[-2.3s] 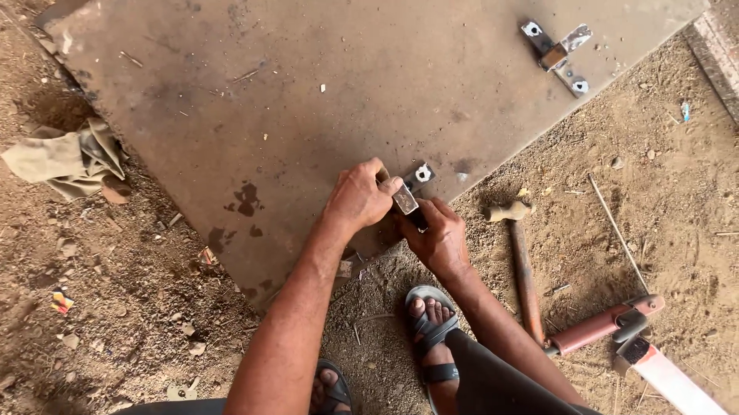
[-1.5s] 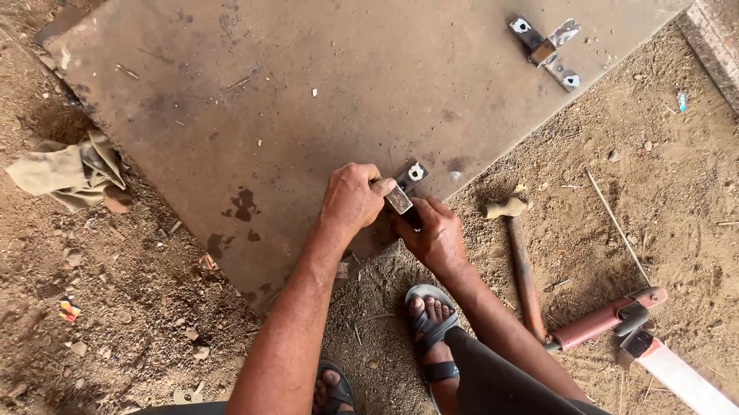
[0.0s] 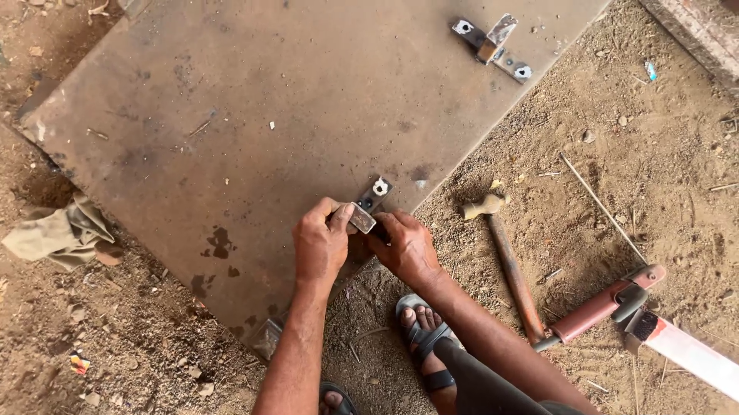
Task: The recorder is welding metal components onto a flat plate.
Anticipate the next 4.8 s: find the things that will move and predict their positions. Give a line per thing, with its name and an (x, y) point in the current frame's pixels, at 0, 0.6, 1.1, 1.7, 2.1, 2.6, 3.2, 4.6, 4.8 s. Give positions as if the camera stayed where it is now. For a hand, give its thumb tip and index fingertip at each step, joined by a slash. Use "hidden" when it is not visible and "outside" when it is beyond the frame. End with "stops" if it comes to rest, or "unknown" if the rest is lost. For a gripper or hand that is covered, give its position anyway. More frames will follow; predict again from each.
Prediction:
red electrode holder with welding rod: (607, 303) (607, 303) (607, 303) (607, 303) hidden hidden hidden (656, 321) (654, 317)
right hand: (371, 238)/(377, 215) (371, 236)/(375, 215) (370, 236)/(375, 216) (371, 237)/(376, 218) (381, 244)/(387, 222) (417, 240)/(420, 230) (405, 195)/(404, 189) (687, 327)/(663, 309) (676, 328)/(650, 307)

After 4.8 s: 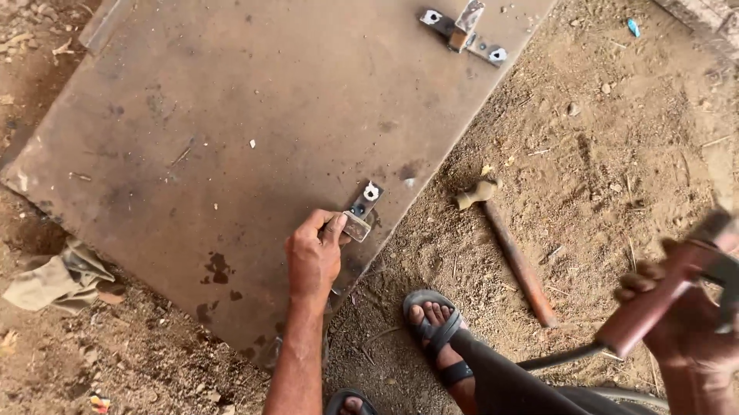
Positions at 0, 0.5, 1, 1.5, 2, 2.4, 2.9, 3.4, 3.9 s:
red electrode holder with welding rod: (670, 282) (587, 241) (578, 261) (582, 269) (569, 275) (583, 260) (572, 230) (566, 230) (563, 229)
right hand: (695, 292)/(665, 272) (568, 311)/(601, 221) (558, 314)/(591, 230) (559, 322)/(589, 233) (556, 319)/(579, 236) (561, 321)/(597, 239) (552, 301)/(577, 219) (555, 306)/(575, 219) (549, 310)/(576, 220)

